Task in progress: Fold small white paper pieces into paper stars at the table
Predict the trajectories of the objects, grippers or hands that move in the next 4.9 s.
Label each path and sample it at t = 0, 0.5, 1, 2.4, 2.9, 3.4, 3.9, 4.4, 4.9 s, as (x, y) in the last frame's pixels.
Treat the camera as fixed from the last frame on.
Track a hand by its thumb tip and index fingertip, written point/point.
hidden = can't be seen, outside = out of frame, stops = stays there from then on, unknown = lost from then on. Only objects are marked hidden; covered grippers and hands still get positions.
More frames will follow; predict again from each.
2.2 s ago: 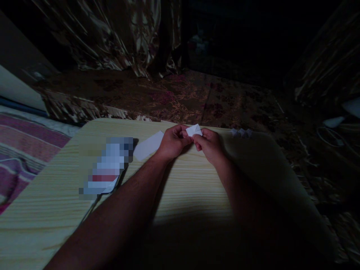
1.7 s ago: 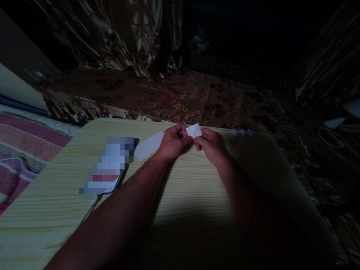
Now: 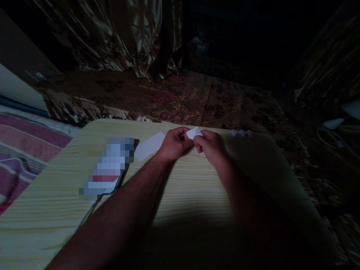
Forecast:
small folded white paper piece: (194, 133) (193, 131) (197, 136) (189, 142) (189, 141) (192, 143) (193, 144) stops
left hand: (197, 144)/(194, 137) (194, 139)/(192, 133) (195, 140)/(191, 130) (191, 132)/(191, 131) (190, 132)/(189, 132) (193, 137)/(191, 133) stops

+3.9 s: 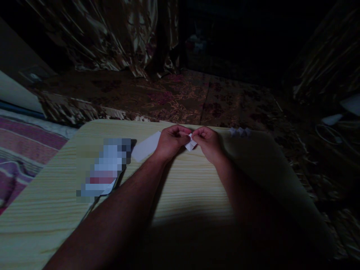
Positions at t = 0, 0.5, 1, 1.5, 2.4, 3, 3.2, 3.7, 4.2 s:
left hand: (192, 138)/(190, 132) (192, 138)/(190, 134) (191, 136)/(189, 134) (190, 134)/(187, 131) (189, 134)/(185, 131) (189, 135)/(185, 132) (189, 134)/(184, 132) stops
right hand: (192, 135)/(194, 135) (192, 136)/(194, 135) (191, 137)/(193, 136) (190, 137)/(192, 134) (190, 138)/(191, 138) stops

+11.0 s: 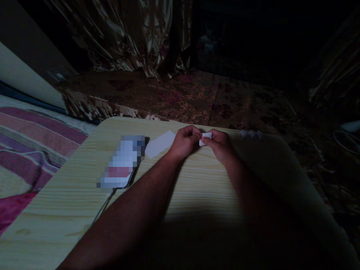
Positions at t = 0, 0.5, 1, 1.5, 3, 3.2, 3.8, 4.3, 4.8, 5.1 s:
right hand: (202, 139)/(204, 139) (203, 138)/(204, 139) (204, 138)/(205, 140) (204, 137)/(205, 139) (206, 134)/(205, 136) (205, 134)/(205, 137) (205, 135)/(204, 137) (205, 135)/(204, 137) (204, 135)/(206, 134) (208, 133)/(211, 133)

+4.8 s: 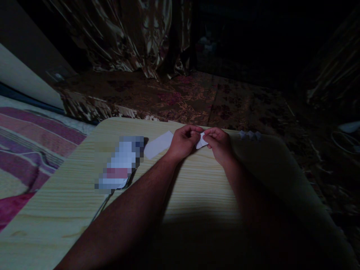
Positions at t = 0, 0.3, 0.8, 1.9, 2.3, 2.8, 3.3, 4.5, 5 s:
small folded white paper piece: (201, 140) (203, 136) (201, 137) (198, 131) stops
left hand: (202, 134)/(202, 131) (205, 138)/(202, 136) (204, 138)/(200, 140) (203, 135)/(198, 138) (203, 135)/(199, 138) (203, 135)/(199, 138) stops

